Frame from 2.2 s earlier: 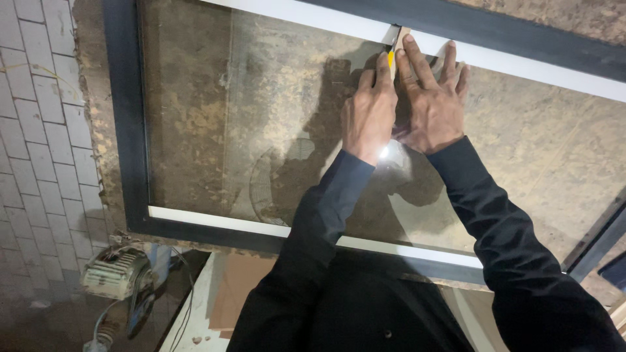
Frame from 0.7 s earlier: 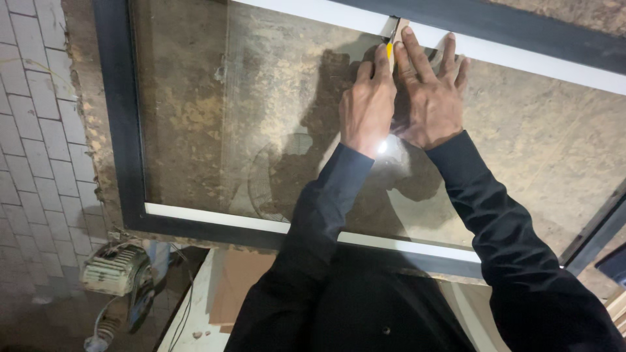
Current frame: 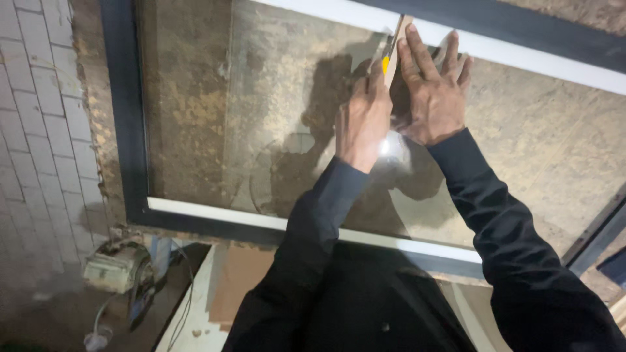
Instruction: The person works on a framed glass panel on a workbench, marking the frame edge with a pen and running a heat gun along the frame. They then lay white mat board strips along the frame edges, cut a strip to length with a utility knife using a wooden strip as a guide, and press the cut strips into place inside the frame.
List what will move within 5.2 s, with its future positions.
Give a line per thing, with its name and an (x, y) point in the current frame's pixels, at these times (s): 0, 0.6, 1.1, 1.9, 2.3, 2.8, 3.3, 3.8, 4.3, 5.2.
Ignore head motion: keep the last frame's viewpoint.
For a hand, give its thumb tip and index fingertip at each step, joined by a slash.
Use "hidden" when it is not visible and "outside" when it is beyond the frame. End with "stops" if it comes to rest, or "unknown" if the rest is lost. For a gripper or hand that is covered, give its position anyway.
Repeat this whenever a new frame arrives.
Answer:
yellow utility knife: (385, 64) (392, 46) (385, 67) (394, 45) (390, 60) (385, 53) (392, 45) (392, 58) (389, 45) (396, 42)
thin wooden strip: (392, 66) (396, 61) (391, 69) (399, 61) (395, 64) (392, 65) (397, 61) (398, 62) (394, 62) (402, 36)
left hand: (383, 91)/(377, 56) (389, 74)/(380, 39) (384, 98)/(375, 60) (390, 74)/(383, 40) (384, 88)/(378, 57) (383, 85)/(375, 46) (387, 77)/(379, 40) (386, 85)/(379, 57) (385, 80)/(378, 41) (393, 68)/(383, 41)
right hand: (392, 124)/(404, 42) (390, 123)/(401, 42) (389, 125)/(404, 43) (391, 115)/(402, 42) (389, 113)/(404, 43) (388, 126)/(403, 42) (390, 112)/(402, 42) (392, 111)/(404, 43) (391, 124)/(405, 39) (392, 117)/(401, 42)

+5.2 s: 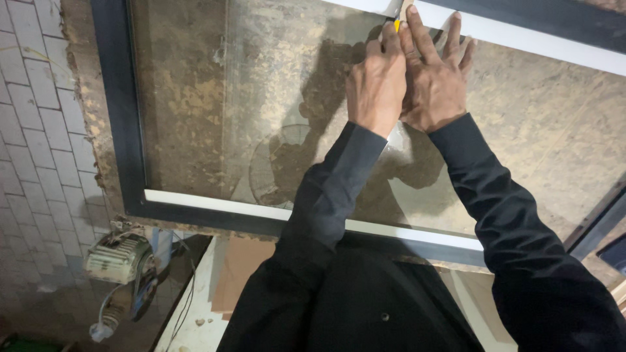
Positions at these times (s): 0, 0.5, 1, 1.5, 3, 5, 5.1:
yellow utility knife: (397, 25) (388, 38) (393, 28) (396, 37) (390, 45) hidden outside
thin wooden strip: (403, 20) (393, 49) (398, 44) (401, 23) (397, 38) outside outside
long white mat board strip: (505, 34) (507, 35) (507, 35) (506, 34) (505, 33) (559, 50) (558, 51)
left hand: (393, 53)/(383, 25) (381, 76)/(376, 36) (391, 62)/(382, 23) (396, 60)/(386, 37) (386, 67)/(380, 37) unknown
right hand: (392, 105)/(402, 26) (393, 102)/(406, 25) (392, 102)/(403, 24) (395, 103)/(402, 26) (395, 99)/(406, 21) (431, 38)/(434, 25) (429, 37)/(435, 23)

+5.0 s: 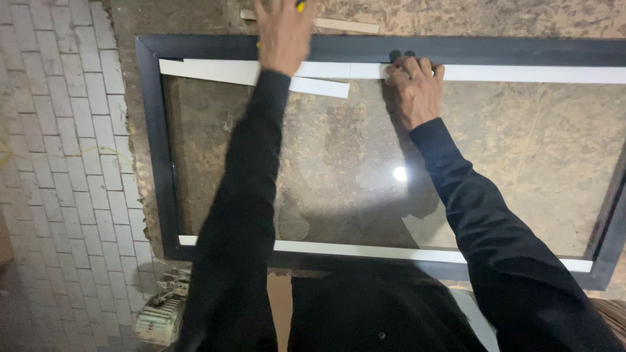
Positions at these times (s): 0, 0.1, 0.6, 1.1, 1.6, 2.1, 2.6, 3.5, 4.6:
short white mat board strip: (252, 66) (252, 66) (267, 70) (267, 70) (264, 77) (262, 67) (258, 71) (190, 79) outside
right hand: (390, 85)/(389, 75) (388, 84)/(389, 73) (378, 84)/(378, 70) (385, 90)/(379, 73) (386, 85)/(380, 68) (387, 84)/(379, 70) (383, 83)/(375, 70) (386, 84)/(374, 71) (387, 91)/(381, 74)

